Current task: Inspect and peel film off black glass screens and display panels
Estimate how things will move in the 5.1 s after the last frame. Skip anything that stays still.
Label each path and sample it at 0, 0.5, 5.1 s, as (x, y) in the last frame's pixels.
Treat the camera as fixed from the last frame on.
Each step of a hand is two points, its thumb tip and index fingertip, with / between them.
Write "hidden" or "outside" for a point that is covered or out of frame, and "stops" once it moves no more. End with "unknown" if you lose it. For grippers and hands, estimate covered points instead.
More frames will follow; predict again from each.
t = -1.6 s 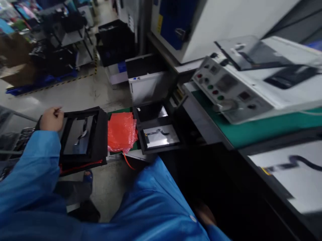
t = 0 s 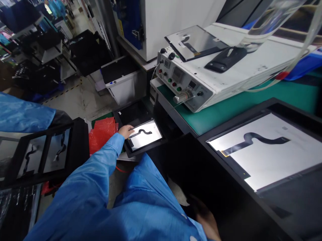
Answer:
black glass screen with white label: (134, 113) (134, 113) (135, 126)
silver display panel with flex cable: (145, 135) (144, 135) (152, 142)
left hand: (133, 131)/(134, 129) (134, 133)/(134, 130) (117, 130)/(117, 129)
right hand: (191, 201)/(187, 199) (189, 202)/(186, 201) (188, 201)/(183, 191)

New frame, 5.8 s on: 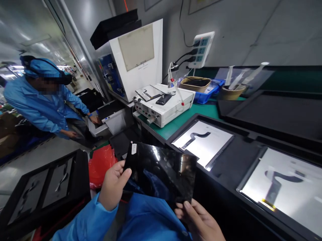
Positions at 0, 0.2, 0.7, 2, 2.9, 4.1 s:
black glass screen with white label: (160, 173) (158, 180) (176, 208) outside outside outside
left hand: (133, 169)/(135, 163) (134, 167)/(135, 164) (169, 170)/(166, 170) (274, 218)/(239, 218) (290, 234)/(246, 229) (274, 226)/(240, 225)
right hand: (183, 200)/(178, 202) (199, 205)/(191, 200) (200, 194)/(189, 180) outside outside outside

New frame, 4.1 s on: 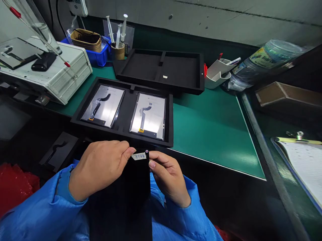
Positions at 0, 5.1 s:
black glass screen with white label: (121, 204) (155, 163)
left hand: (131, 148)/(120, 160) (115, 169)/(122, 168)
right hand: (148, 161)/(141, 158) (227, 183)/(218, 180)

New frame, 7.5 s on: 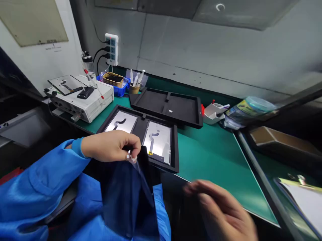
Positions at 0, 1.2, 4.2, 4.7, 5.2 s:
black glass screen with white label: (128, 197) (133, 215) (117, 172) (97, 167) (78, 163)
black foam tray with white sticker: (168, 106) (168, 106) (168, 106) (164, 114) (159, 125)
left hand: (131, 160)/(131, 159) (149, 183)/(146, 179) unknown
right hand: (188, 189)/(184, 179) (159, 170)/(156, 172) (137, 172)/(132, 170) unknown

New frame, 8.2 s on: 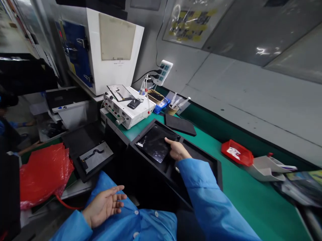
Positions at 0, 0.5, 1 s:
black foam tray with white sticker: (175, 157) (175, 157) (181, 155)
left hand: (117, 189)/(121, 188) (131, 158)/(127, 142) (141, 145)/(136, 132)
right hand: (164, 139)/(163, 138) (217, 189)/(225, 186) (213, 200)/(213, 186)

